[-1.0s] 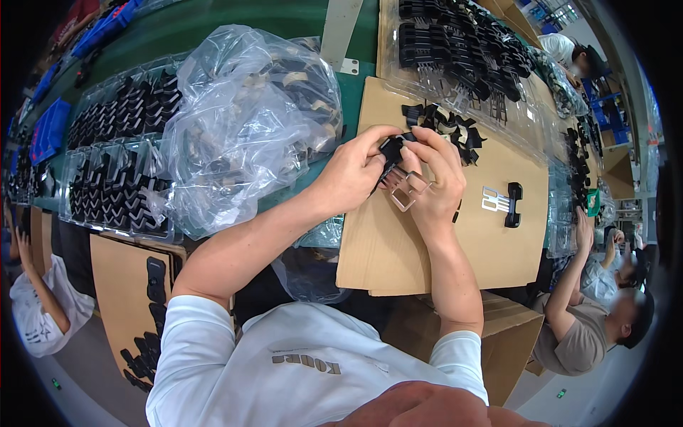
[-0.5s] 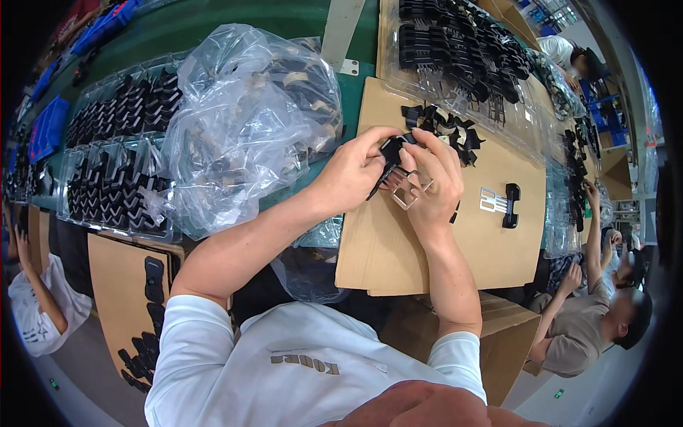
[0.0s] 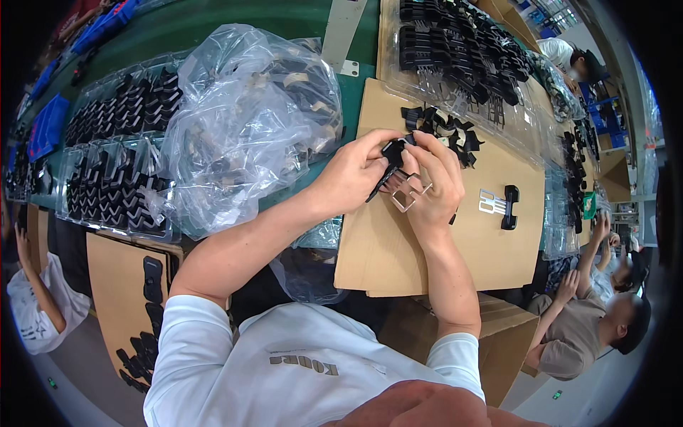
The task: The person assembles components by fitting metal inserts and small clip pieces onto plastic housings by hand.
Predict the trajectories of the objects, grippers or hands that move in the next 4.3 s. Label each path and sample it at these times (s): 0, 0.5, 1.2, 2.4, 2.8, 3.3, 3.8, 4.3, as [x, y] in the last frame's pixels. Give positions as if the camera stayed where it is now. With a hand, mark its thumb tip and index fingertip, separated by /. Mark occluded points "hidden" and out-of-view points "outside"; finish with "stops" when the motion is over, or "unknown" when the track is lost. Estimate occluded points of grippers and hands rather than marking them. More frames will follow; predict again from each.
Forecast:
black plastic housing with metal bracket: [392, 172] [390, 171] [389, 171] [383, 175] [376, 177] [377, 175] [375, 182] [371, 172]
left hand: [381, 165]/[398, 140] [381, 164]/[399, 139] [381, 165]/[398, 141] [384, 162]/[393, 142] [380, 155]/[386, 150] stops
right hand: [405, 159]/[409, 148] [408, 157]/[412, 148] [404, 158]/[408, 149] [402, 173]/[398, 148] [397, 172]/[394, 148] [401, 164]/[401, 142] [399, 160]/[400, 145] [389, 161]/[388, 146]

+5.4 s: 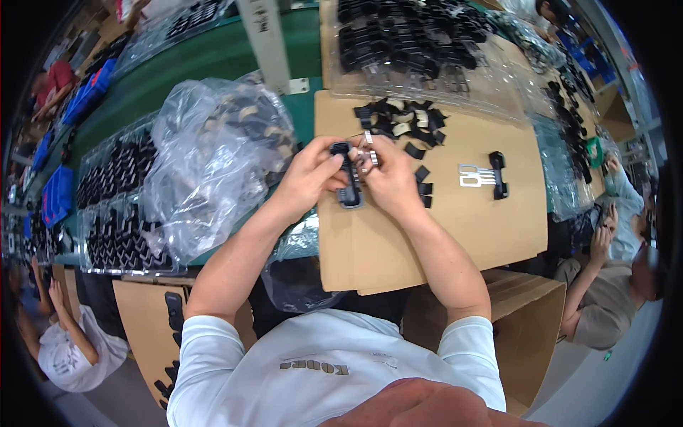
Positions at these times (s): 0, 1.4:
black plastic housing with metal bracket: [349, 174] [331, 181]
left hand: [337, 161]/[347, 145] [332, 156]/[337, 157]
right hand: [359, 157]/[354, 146] [345, 165]/[343, 156]

